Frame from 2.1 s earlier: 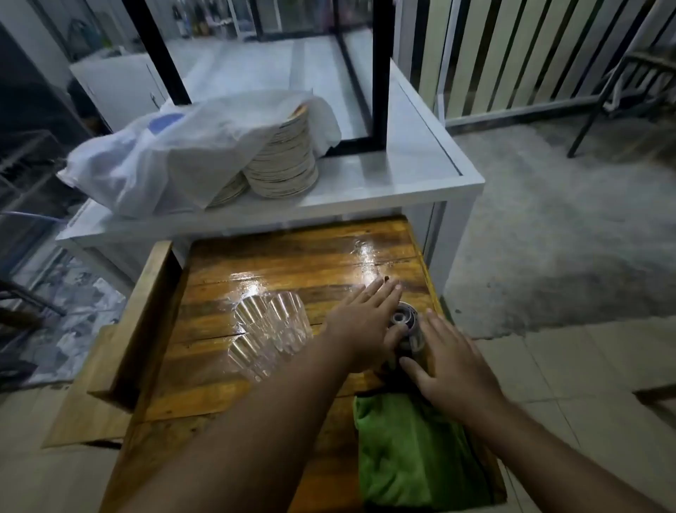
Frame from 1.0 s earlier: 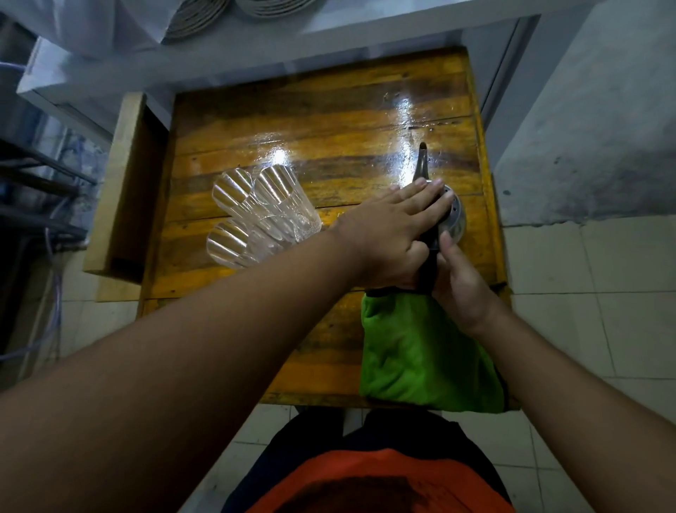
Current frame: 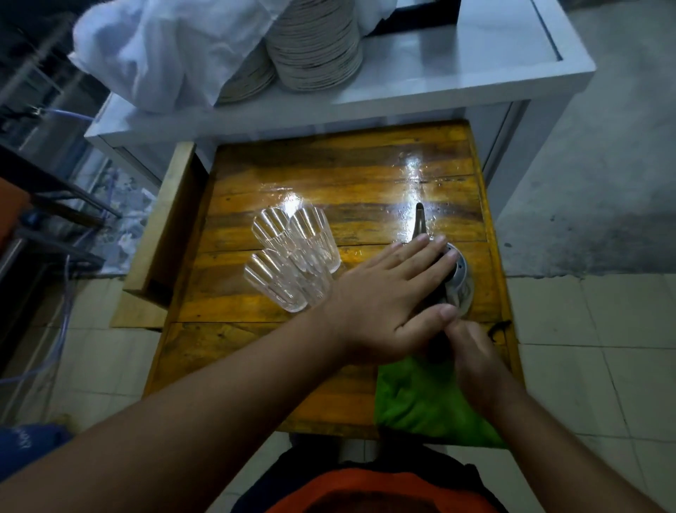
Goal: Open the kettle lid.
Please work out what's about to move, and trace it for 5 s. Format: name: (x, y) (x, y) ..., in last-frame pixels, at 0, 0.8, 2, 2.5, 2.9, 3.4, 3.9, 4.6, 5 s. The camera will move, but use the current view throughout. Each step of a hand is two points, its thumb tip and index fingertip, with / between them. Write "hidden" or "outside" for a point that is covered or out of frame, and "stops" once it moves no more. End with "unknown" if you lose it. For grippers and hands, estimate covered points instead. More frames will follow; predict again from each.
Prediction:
steel kettle with black handle: (446, 296) (253, 366) (209, 387) (202, 389) (204, 388) (205, 387) (220, 383) (204, 370) (186, 344)
left hand: (443, 306)/(449, 246) (241, 403)/(273, 305) (188, 351)/(247, 292) (180, 348)/(245, 290) (176, 346)/(243, 289) (172, 347)/(240, 290) (180, 357)/(242, 298) (167, 372)/(227, 291) (157, 328)/(217, 252)
right hand: (440, 308)/(400, 315) (241, 399)/(245, 441) (187, 384)/(196, 421) (191, 376)/(186, 426) (206, 366)/(187, 427) (208, 366)/(195, 429) (228, 366)/(219, 433) (186, 374)/(222, 426) (166, 327)/(202, 394)

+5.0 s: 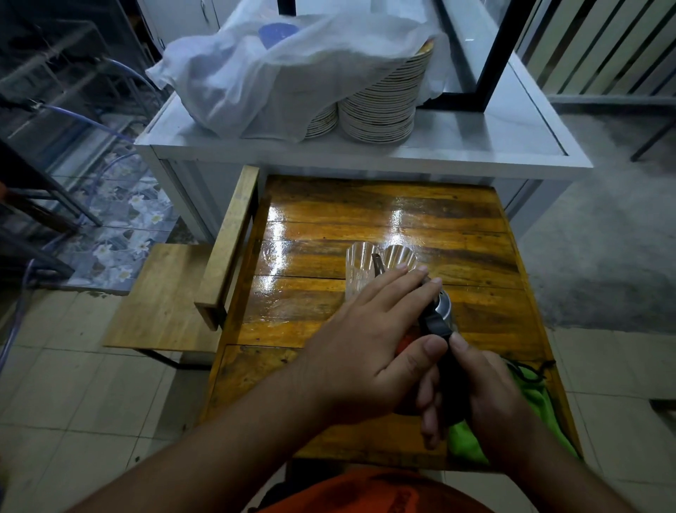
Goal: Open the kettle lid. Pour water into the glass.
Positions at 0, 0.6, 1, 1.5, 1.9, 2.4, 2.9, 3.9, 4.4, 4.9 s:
steel kettle with black handle: (433, 349) (411, 337) (409, 336) (408, 324) (406, 318) (410, 316) (419, 315) (439, 318) (442, 305) (472, 303)
left hand: (435, 331)/(434, 273) (416, 286)/(418, 251) (402, 241)/(416, 261) (400, 185)/(411, 244) (396, 178)/(411, 238) (403, 174)/(413, 236) (406, 170)/(415, 233) (438, 171)/(433, 237) (461, 148)/(445, 227) (502, 156)/(474, 229)
right hand: (446, 330)/(416, 399) (428, 286)/(404, 357) (418, 269)/(401, 341) (412, 252)/(396, 322) (409, 245)/(394, 310) (409, 241)/(399, 308) (416, 241)/(410, 304) (452, 266)/(453, 334) (475, 264)/(467, 334) (507, 267)/(502, 333)

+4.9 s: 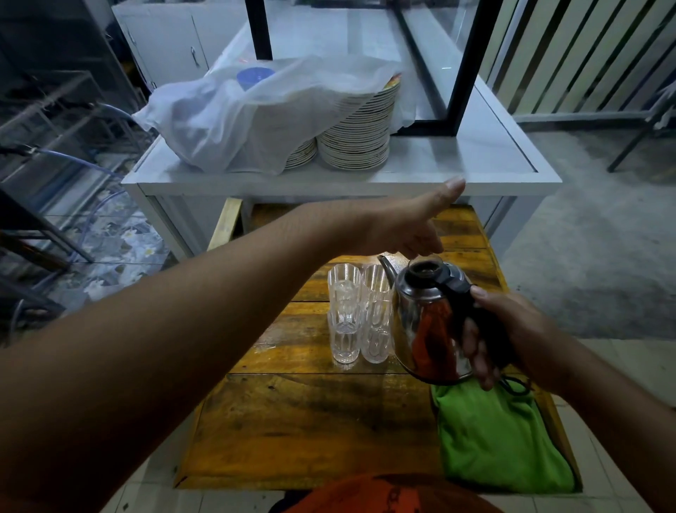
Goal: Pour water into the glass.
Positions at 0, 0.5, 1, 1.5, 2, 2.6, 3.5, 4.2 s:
steel kettle with black handle: (435, 323) (459, 328) (456, 319) (450, 309) (445, 306) (446, 301) (448, 295) (452, 318)
left hand: (447, 183)/(436, 250) (452, 210)/(444, 258) (429, 205)/(426, 255) (410, 201)/(414, 248) (393, 204)/(405, 250) (389, 203)/(402, 248) (387, 202)/(400, 248) (430, 196)/(429, 254)
right hand: (464, 286)/(465, 351) (466, 278)/(473, 340) (447, 260)/(460, 317) (429, 246)/(446, 298) (419, 248)/(439, 295) (414, 243)/(439, 289) (412, 247)/(438, 286) (465, 271)/(468, 320)

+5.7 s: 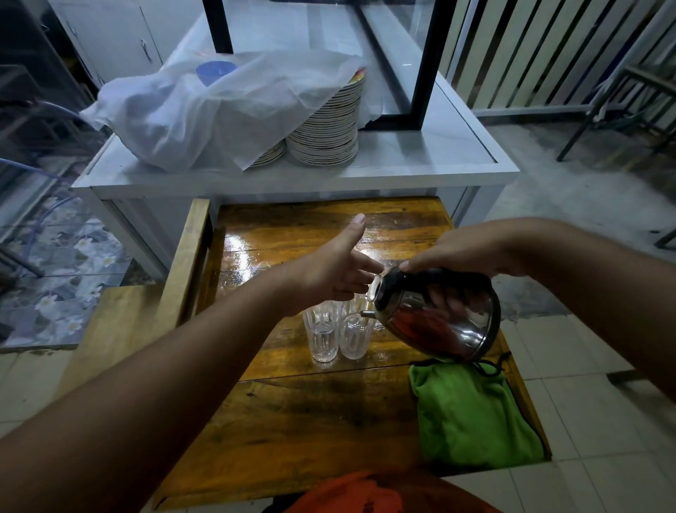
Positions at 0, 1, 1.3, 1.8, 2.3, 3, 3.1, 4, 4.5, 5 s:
steel kettle with black handle: (435, 313) (429, 298) (427, 293) (427, 293) (426, 285) (431, 283) (432, 282) (438, 307) (441, 324) (448, 309)
left hand: (362, 219)/(383, 271) (338, 222)/(361, 269) (334, 223)/(359, 268) (333, 226)/(358, 270) (327, 225)/(356, 269) (320, 222)/(355, 266) (321, 221)/(355, 266) (362, 218)/(387, 265) (440, 199)/(426, 254) (487, 232)/(462, 258)
right hand: (401, 263)/(437, 306) (372, 263)/(410, 291) (366, 260)/(407, 288) (359, 262)/(404, 289) (352, 263)/(399, 282) (350, 260)/(399, 280) (350, 259)/(400, 279) (404, 261)/(442, 297) (464, 256)/(451, 312) (499, 255)/(459, 309)

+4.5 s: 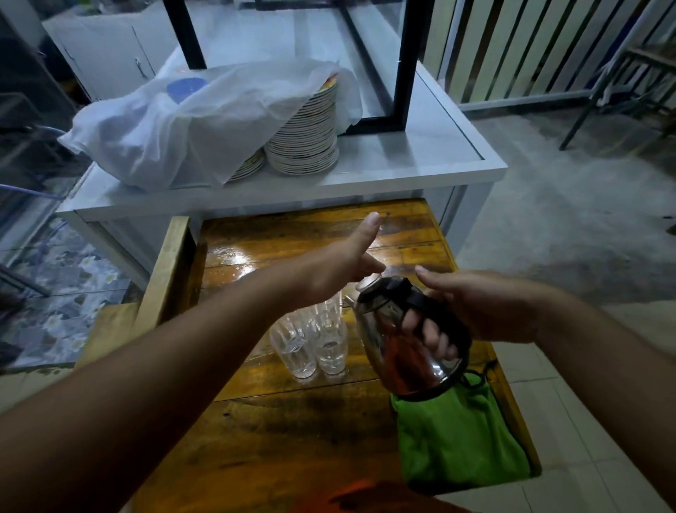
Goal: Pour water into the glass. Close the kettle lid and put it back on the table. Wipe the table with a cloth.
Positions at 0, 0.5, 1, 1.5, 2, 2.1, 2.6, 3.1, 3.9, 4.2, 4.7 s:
steel kettle with black handle: (410, 338) (421, 321) (426, 311) (429, 302) stops
green cloth with black trim: (456, 434) (456, 434) (456, 434) (456, 434) (456, 434) (456, 434) (454, 424) (426, 409) (415, 416) (409, 416) (406, 438)
left hand: (378, 216)/(384, 268) (448, 242)/(431, 268) (448, 288)/(441, 264) (452, 310)/(447, 276) (447, 308)/(443, 275) (430, 336)/(423, 302) (356, 437)/(334, 398) (350, 433)/(334, 396) (345, 434)/(333, 397) (344, 435)/(333, 398) (328, 439)/(315, 399)
right hand: (415, 272)/(405, 331) (464, 266)/(427, 323) (461, 284)/(418, 320) (463, 296)/(420, 321) (467, 352)/(457, 352) (444, 381)/(436, 375) (405, 433)/(406, 394) (382, 418)/(385, 380) (369, 412)/(371, 376) (367, 425)/(363, 387) (361, 446)/(360, 405)

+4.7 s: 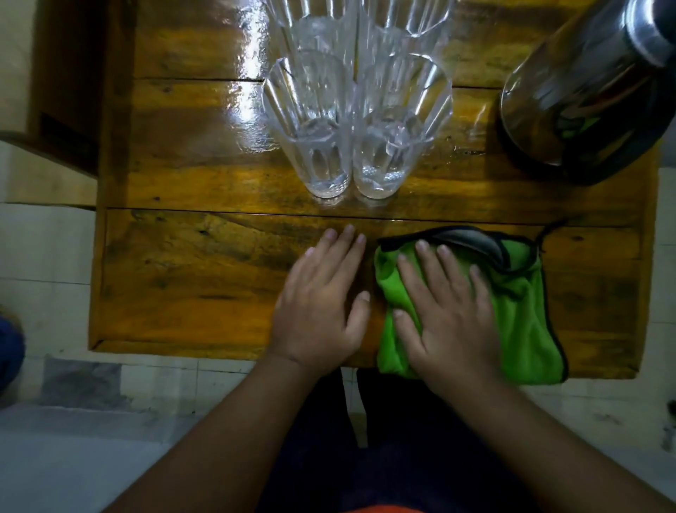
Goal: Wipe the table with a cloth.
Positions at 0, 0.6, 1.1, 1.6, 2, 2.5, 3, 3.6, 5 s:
green cloth with black trim: (468, 305) (440, 289) (412, 298) (381, 294) (359, 288) (334, 308) (328, 308) (342, 280) (403, 323)
left hand: (354, 287)/(341, 231) (325, 284)/(307, 230) (314, 285)/(308, 235) (269, 278)/(250, 224) (260, 276)/(250, 227) (223, 274)/(211, 222) (223, 273)/(213, 223) (224, 272)/(214, 222) (294, 273)/(277, 217)
right hand: (400, 303)/(409, 250) (366, 282)/(381, 231) (338, 290)/(356, 240) (307, 300)/(321, 249) (288, 295)/(302, 245) (261, 314)/(273, 260) (256, 297)/(270, 246) (277, 278)/(288, 228) (344, 324)/(351, 270)

